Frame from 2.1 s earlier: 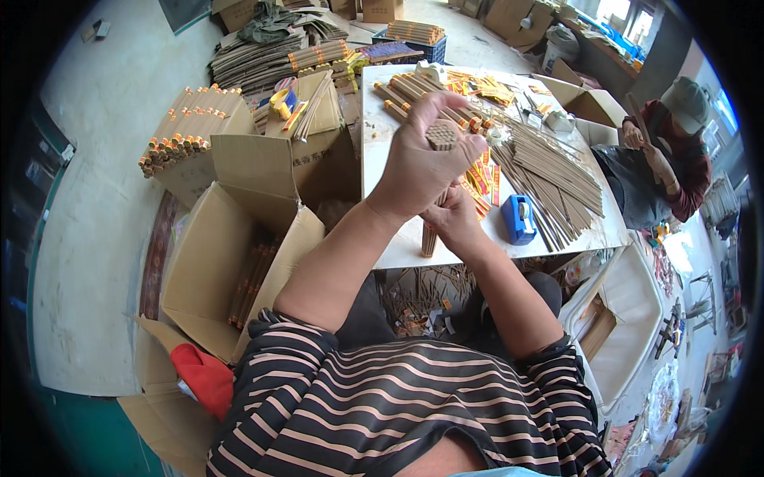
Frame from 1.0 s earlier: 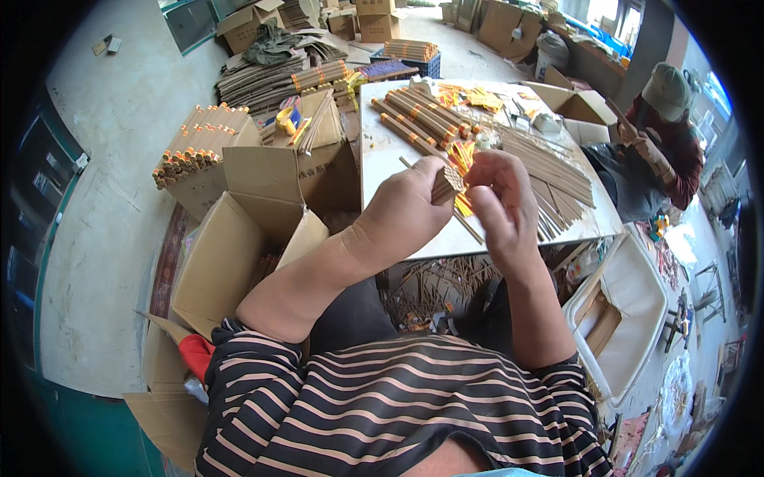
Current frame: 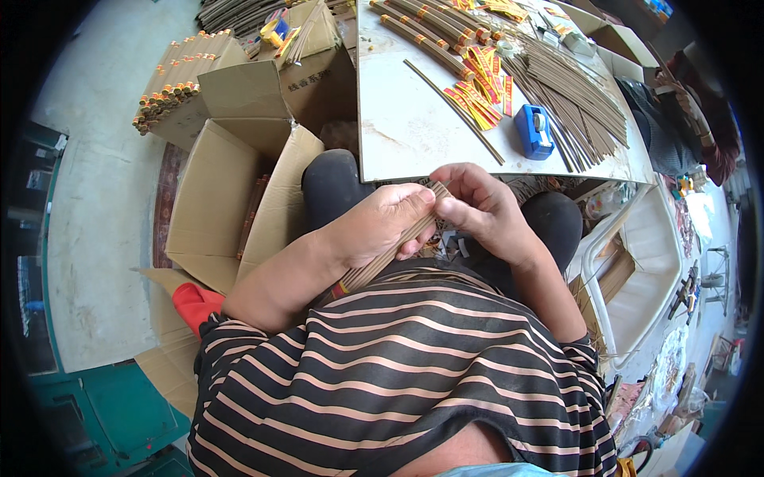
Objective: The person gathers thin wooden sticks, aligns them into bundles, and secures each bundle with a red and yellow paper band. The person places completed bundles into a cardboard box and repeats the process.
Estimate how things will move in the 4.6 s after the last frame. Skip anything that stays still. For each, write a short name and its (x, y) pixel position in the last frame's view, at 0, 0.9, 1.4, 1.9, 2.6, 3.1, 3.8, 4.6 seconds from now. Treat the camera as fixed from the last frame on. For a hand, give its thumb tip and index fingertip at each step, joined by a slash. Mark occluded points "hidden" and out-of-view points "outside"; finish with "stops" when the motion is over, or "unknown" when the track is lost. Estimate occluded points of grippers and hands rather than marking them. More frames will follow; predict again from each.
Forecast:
banded bundle of wooden sticks: (384, 248) (379, 211) (374, 203) (374, 206) (376, 232) (377, 230) (378, 230) (398, 239)
red and yellow paper band: hidden (489, 96) (490, 104) (494, 99) (444, 207) (446, 211) (443, 204) (440, 185)
left hand: (432, 188)/(441, 217) (413, 160)/(424, 188) (404, 155)/(417, 181) (405, 156)/(419, 183) (415, 177)/(431, 195) (405, 163)/(429, 201) (407, 167)/(425, 200) (428, 191)/(432, 175)
right hand: (442, 197)/(434, 187) (478, 97)/(484, 94) (481, 93)/(484, 94) (485, 88)/(485, 90) (423, 181)/(434, 192) (423, 186)/(436, 197) (421, 192)/(443, 194) (436, 196)/(439, 200)

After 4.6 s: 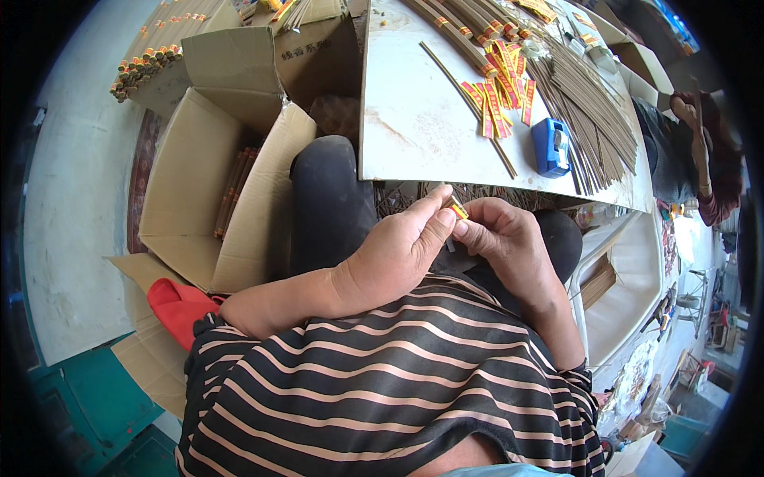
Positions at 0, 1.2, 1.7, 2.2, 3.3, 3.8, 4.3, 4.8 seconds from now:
banded bundle of wooden sticks: (403, 265) (412, 272) (415, 275) (420, 275) (403, 271) (413, 271) (424, 243) (485, 159)
red and yellow paper band: (457, 210) (458, 231) (467, 253) (467, 263) (453, 217) (462, 218) (490, 186) (564, 123)
left hand: (445, 217)/(447, 191) (463, 237)/(452, 183) (448, 220)/(464, 200) (459, 222)/(483, 206) (446, 213)/(448, 211) (464, 223)/(463, 225) (496, 186)/(487, 202) (566, 119)/(561, 129)
right hand: (453, 225)/(452, 223) (467, 238)/(459, 232) (473, 248)/(466, 246) (479, 258)/(469, 260) (460, 229)/(460, 232) (467, 237)/(465, 210) (549, 167)/(546, 161) (554, 156)/(551, 164)

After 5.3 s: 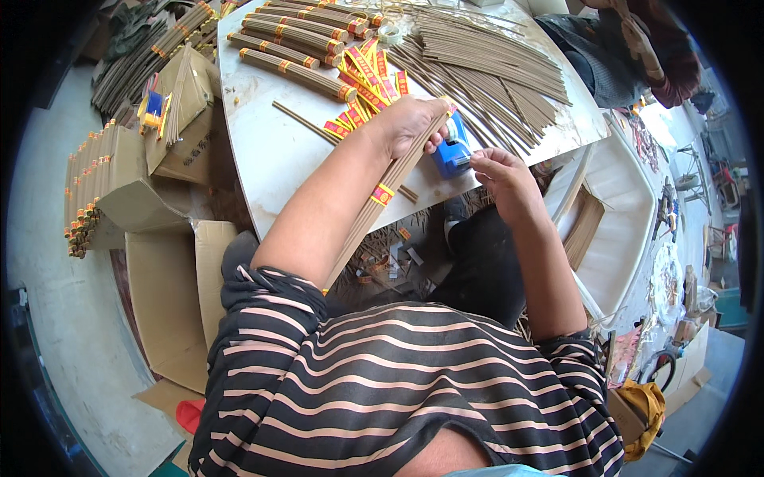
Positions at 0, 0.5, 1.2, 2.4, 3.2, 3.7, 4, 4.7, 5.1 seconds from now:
banded bundle of wooden sticks: (382, 194) (384, 194) (355, 224) (312, 340) (329, 352) (338, 349) (340, 351) (264, 350) (201, 222)
red and yellow paper band: (448, 107) (448, 105) (433, 102) (375, 231) (383, 256) (382, 264) (383, 269) (215, 228) (123, 146)
left hand: (451, 101)/(451, 118) (455, 102)/(454, 117) (440, 103)/(442, 119) (388, 268)/(390, 222) (364, 259)/(401, 235) (350, 263)/(399, 203) (350, 262)/(414, 208) (132, 269)/(277, 130) (130, 158)/(155, 127)
right hand: (471, 157)/(469, 161) (467, 168)/(466, 175) (495, 175)/(487, 181) (388, 253)/(400, 249) (384, 271)/(409, 254) (385, 281)/(401, 261) (394, 277)/(394, 250) (402, 224)/(378, 218) (435, 202)/(418, 204)

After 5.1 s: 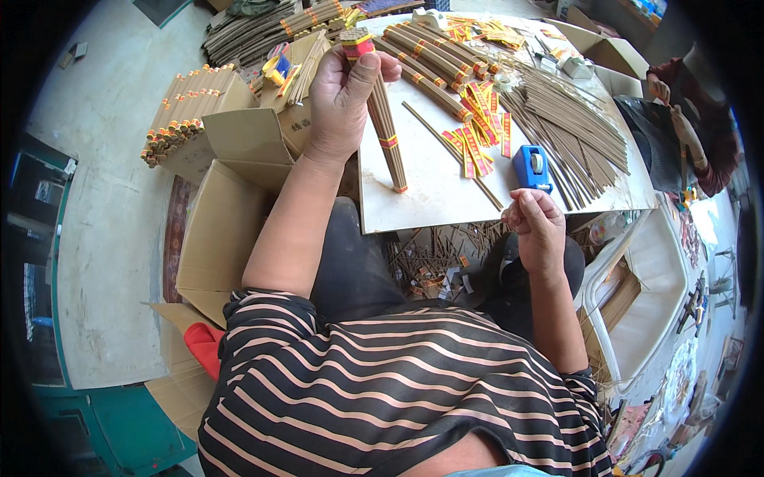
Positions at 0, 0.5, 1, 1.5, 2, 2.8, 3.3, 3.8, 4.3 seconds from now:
banded bundle of wooden sticks: (383, 125) (380, 123) (327, 129) (231, 204) (279, 253) hidden hidden hidden hidden
red and yellow paper band: (358, 47) (306, 31) (241, 60) (245, 265) hidden hidden hidden hidden hidden
left hand: (370, 54)/(380, 53) (326, 44)/(344, 49) (326, 126)/(334, 136) (239, 188)/(236, 193) (288, 253)/(286, 249) (263, 155)/(265, 149) (440, 119)/(447, 115) (441, 116)/(446, 114) (434, 121)/(440, 120)
right hand: (526, 195)/(513, 195) (434, 217)/(440, 187) (367, 226)/(381, 209) (421, 214)/(424, 209) (437, 222)/(441, 221) (550, 198)/(552, 194) (589, 155)/(590, 147) (594, 137)/(593, 136) (594, 142)/(592, 139)

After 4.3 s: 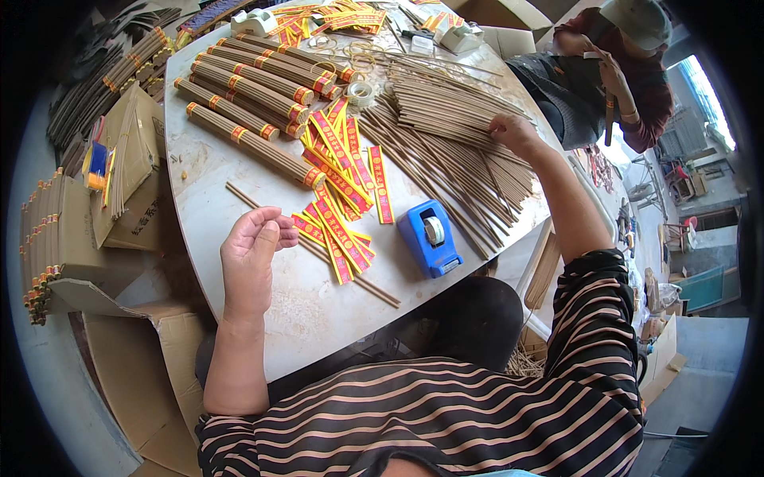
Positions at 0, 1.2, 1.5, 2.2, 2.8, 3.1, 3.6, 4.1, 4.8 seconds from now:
bunch of loose wooden sticks: (451, 123) (456, 127) (463, 129) (338, 281) (342, 275) (347, 281) (352, 296) (347, 287) (343, 289)
left hand: (273, 222)/(281, 211) (278, 224)/(284, 217) (282, 225)/(288, 217) (276, 242)/(290, 252) (284, 231)/(297, 240) (296, 237)/(310, 237) (324, 263)/(342, 261) (296, 238)/(322, 256) (281, 230)/(297, 254)
right hand: (495, 135)/(493, 130) (506, 157)/(502, 146) (513, 154)/(513, 143) (431, 222)/(425, 216) (495, 138)/(487, 134) (492, 148)/(485, 139) (410, 303)/(397, 290) (469, 131)/(464, 125) (526, 251)/(528, 251)

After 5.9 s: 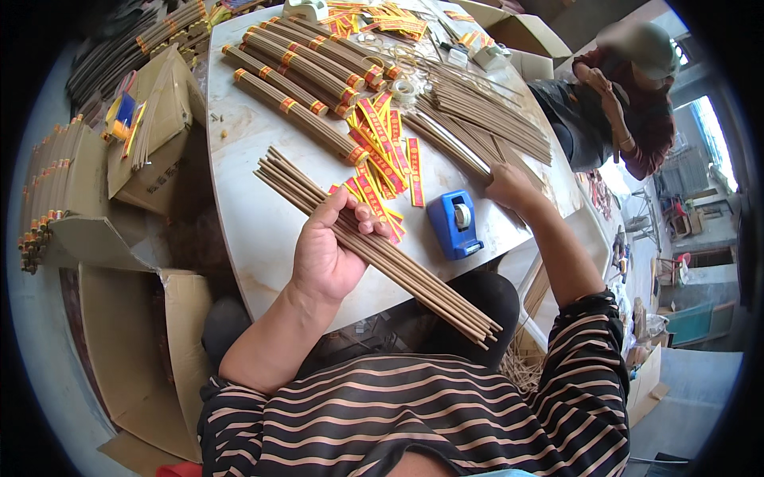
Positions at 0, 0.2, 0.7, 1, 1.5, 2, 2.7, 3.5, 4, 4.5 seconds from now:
bunch of loose wooden sticks: (374, 248) (372, 246) (367, 247) (356, 245) (335, 244) (220, 229) (266, 214) (277, 264) (298, 294) (280, 231)
left hand: (342, 187)/(348, 204) (343, 189)/(347, 207) (341, 193)/(356, 194) (342, 194)/(361, 188) (292, 183)/(321, 190) (255, 183)/(250, 150) (302, 174)/(274, 149) (299, 250)/(285, 237) (351, 326)/(333, 320) (328, 213)/(310, 222)
right hand: (492, 189)/(494, 178) (492, 189)/(495, 182) (509, 205)/(509, 201) (434, 274)/(431, 271) (375, 269)/(385, 267) (435, 297)/(413, 283) (445, 329)/(433, 317) (337, 346)/(352, 298) (355, 376)/(361, 355) (354, 287)/(358, 253)

